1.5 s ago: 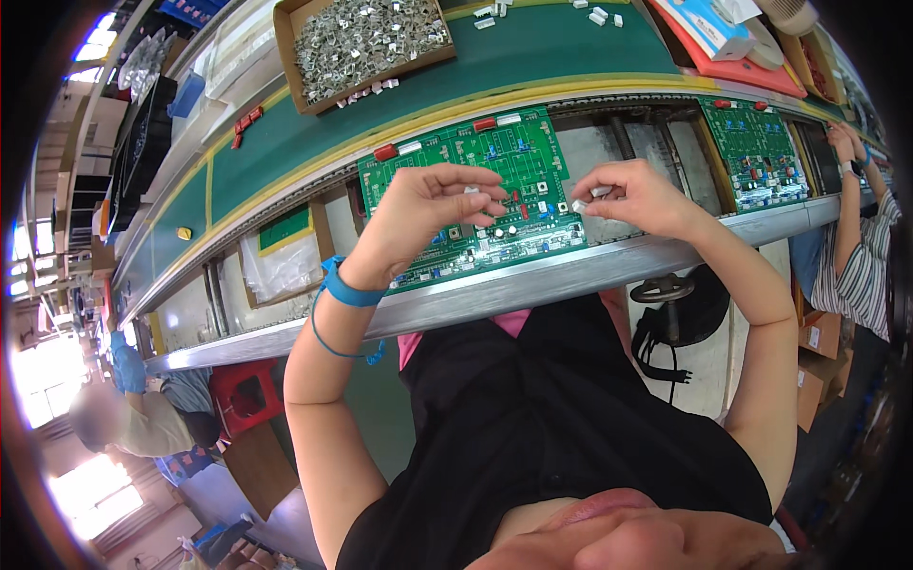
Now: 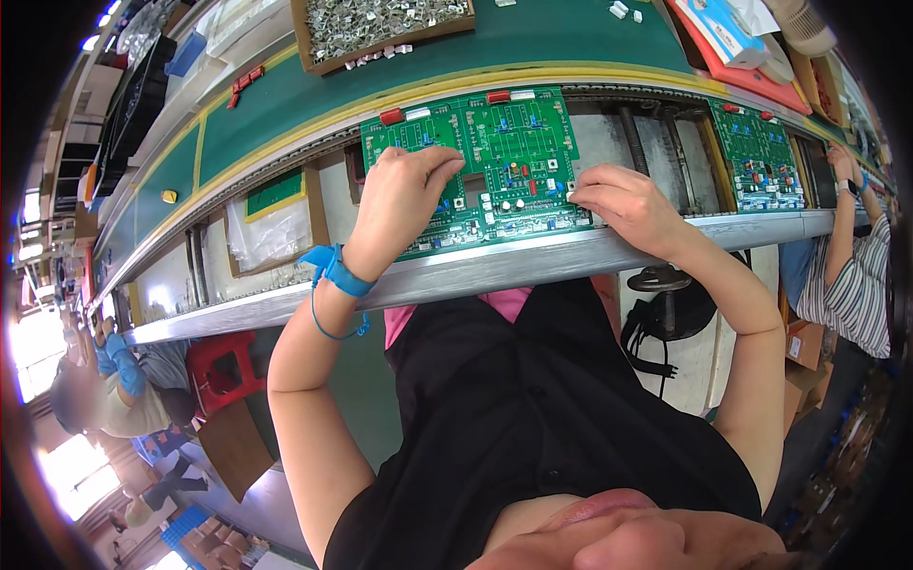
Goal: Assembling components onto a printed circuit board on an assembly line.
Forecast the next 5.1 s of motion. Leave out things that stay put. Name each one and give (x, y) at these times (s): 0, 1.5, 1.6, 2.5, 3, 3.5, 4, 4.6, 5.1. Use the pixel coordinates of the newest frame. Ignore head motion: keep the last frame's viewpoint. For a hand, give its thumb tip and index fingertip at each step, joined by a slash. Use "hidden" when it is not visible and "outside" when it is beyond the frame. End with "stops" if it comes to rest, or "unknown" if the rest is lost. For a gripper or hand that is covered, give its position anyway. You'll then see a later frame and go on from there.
green circuit board: (478, 171) (478, 171) (478, 171) (478, 171) (478, 171) (470, 165) (540, 154) (525, 145) (581, 130)
small white connector: hidden (550, 185) (543, 189) (468, 201) (466, 210) hidden hidden hidden hidden
left hand: (459, 167)/(456, 160) (440, 203)/(442, 197) (440, 203)/(442, 198) (383, 152)/(379, 143) (382, 154)/(381, 150) (368, 159)/(367, 155) (363, 125)/(359, 119) (383, 143)/(382, 134) (379, 141)/(382, 133)
right hand: (588, 208)/(581, 196) (553, 189)/(543, 175) (547, 191)/(538, 176) (490, 208)/(476, 197) (485, 218)/(472, 209) (492, 215)/(475, 207) (559, 227)/(534, 210) (514, 271)/(474, 248) (535, 234)/(513, 215)

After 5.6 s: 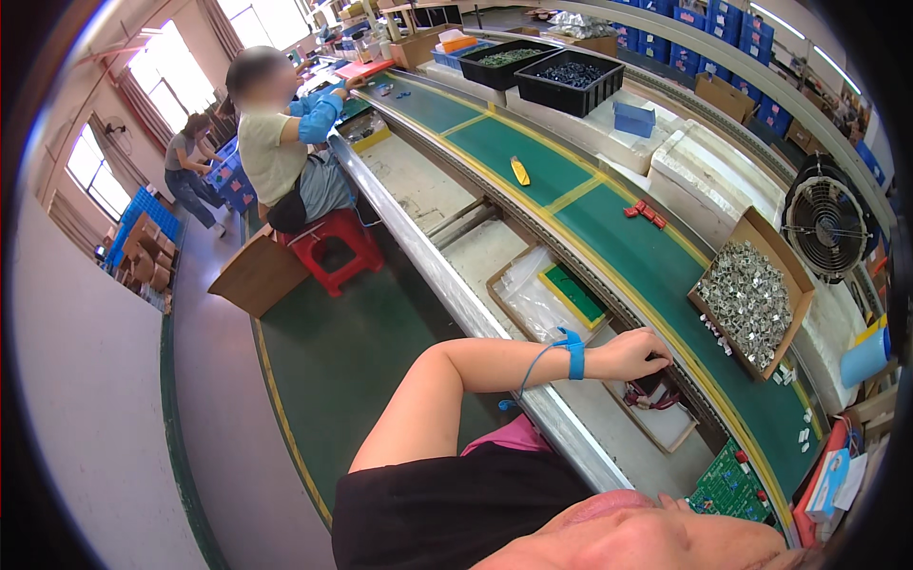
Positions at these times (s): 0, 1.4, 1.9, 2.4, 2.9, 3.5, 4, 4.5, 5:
green circuit board: (732, 490) (747, 539) (754, 549) (756, 540) stops
left hand: (662, 366)/(666, 361) (656, 356)/(659, 353) (655, 356)/(659, 353) (657, 357)/(661, 354) (660, 362)/(663, 357) (661, 361)/(665, 356) (665, 362)/(669, 357) (638, 219)/(651, 210) (632, 216)/(643, 202)
right hand: (658, 511)/(664, 501) (689, 543)/(698, 535) (709, 550)/(719, 544) (694, 487)/(699, 476) (675, 484)/(678, 477) (676, 481)/(677, 475) stops

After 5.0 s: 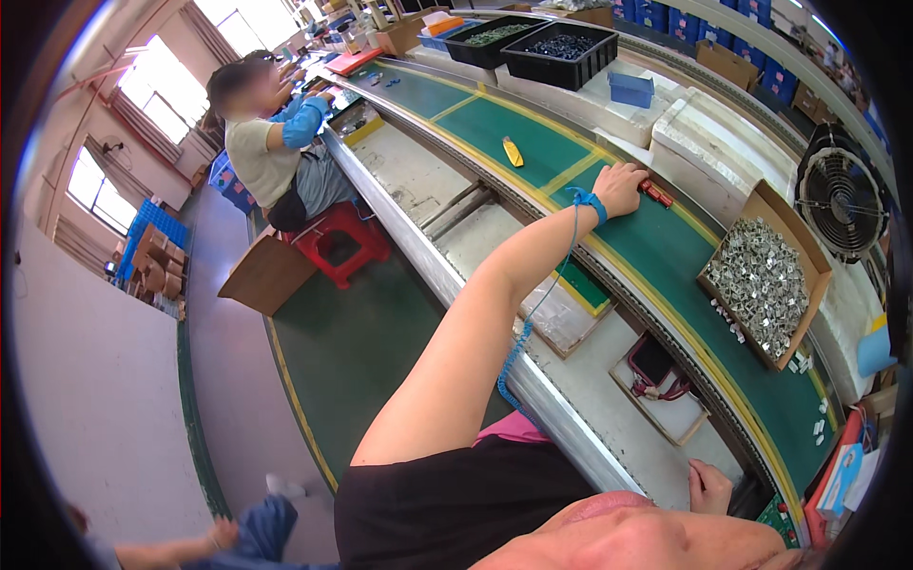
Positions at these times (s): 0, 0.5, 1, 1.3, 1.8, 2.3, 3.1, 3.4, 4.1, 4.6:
bunch of red capacitors: (643, 185) (638, 212) (637, 214) (641, 216) (639, 213) (593, 179) (622, 227) (622, 263) (639, 280) (651, 284)
red capacitor: (653, 192) (653, 219) stops
left hand: (633, 191)/(645, 176) (633, 217)/(643, 210) (634, 224)/(644, 204) (639, 224)/(644, 209) (636, 223)/(640, 206) (584, 164)/(598, 164) (620, 216)/(630, 213) (620, 256)/(628, 246) (636, 271)/(644, 268) (653, 276)/(656, 274)

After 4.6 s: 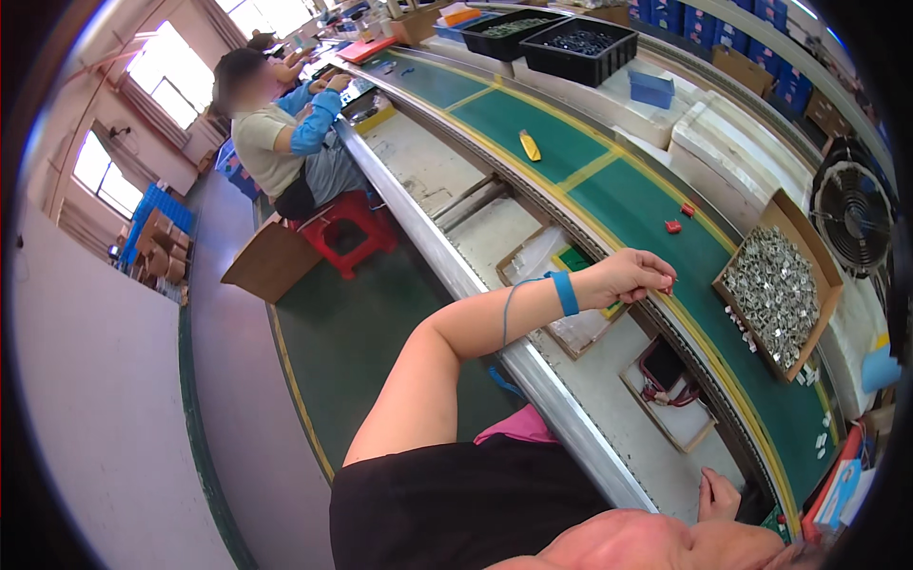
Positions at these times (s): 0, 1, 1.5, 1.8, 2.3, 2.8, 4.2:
bunch of red capacitors: (666, 288) (668, 308) stops
left hand: (668, 280)/(671, 279) (671, 305)/(671, 305) stops

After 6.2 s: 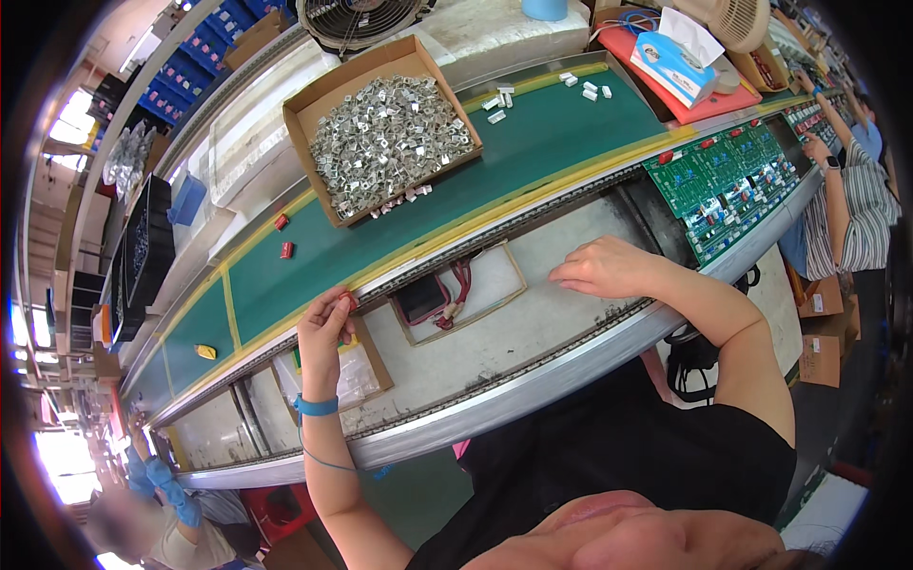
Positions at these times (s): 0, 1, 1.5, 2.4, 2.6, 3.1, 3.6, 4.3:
bunch of red capacitors: hidden (347, 302) (346, 304) (352, 297) (351, 294) (354, 292) (357, 291) (364, 284)
right hand: (568, 288)/(559, 279) (568, 292)/(554, 280) (566, 292)/(554, 280) (577, 289)/(562, 277) (578, 287)/(566, 275) (580, 283)/(565, 272) (583, 283)/(569, 272) (591, 280)/(572, 266)

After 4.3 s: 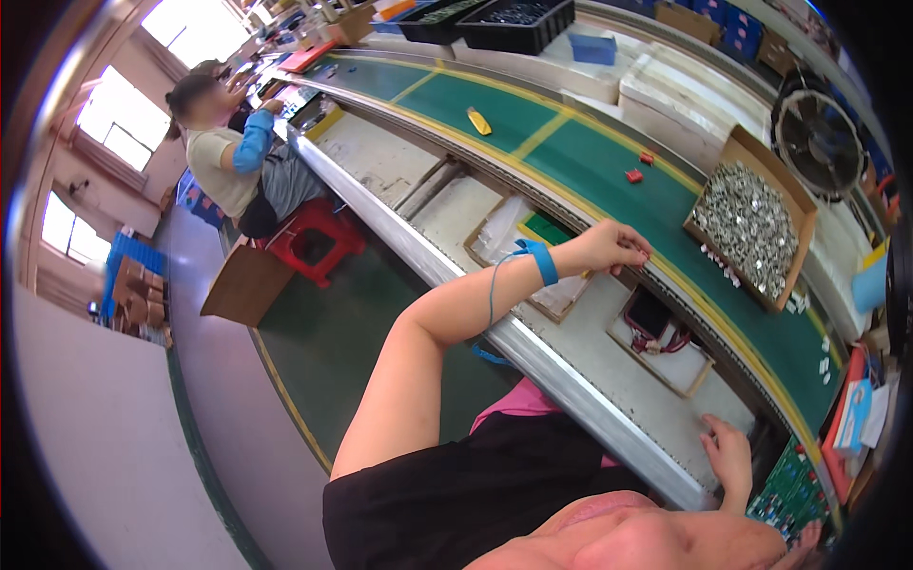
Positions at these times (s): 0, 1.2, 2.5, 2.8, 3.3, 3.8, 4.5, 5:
green circuit board: hidden (325, 116) (393, 144) (351, 131) (452, 193) (663, 353) (673, 377) (673, 377)
bunch of red capacitors: (643, 259) (626, 227) hidden hidden hidden (659, 344) (734, 345) (729, 344)
white ceramic resistors: (802, 299) (802, 299) (802, 299) (802, 299) (805, 296) (803, 372) (756, 377) (750, 373)
left hand: (644, 261)/(648, 256) (634, 227)/(634, 224) (378, 142)/(376, 148) (318, 136)/(317, 140) (424, 182)/(426, 182) (655, 350)/(658, 336) (729, 351)/(736, 343) (726, 347)/(732, 342)
right hand: (705, 441)/(709, 421) (707, 438)/(711, 417) (767, 412)/(769, 404) (784, 334)/(789, 313) (778, 307)/(777, 305) (812, 361)/(807, 357) (755, 368)/(754, 362) (750, 371)/(748, 369)

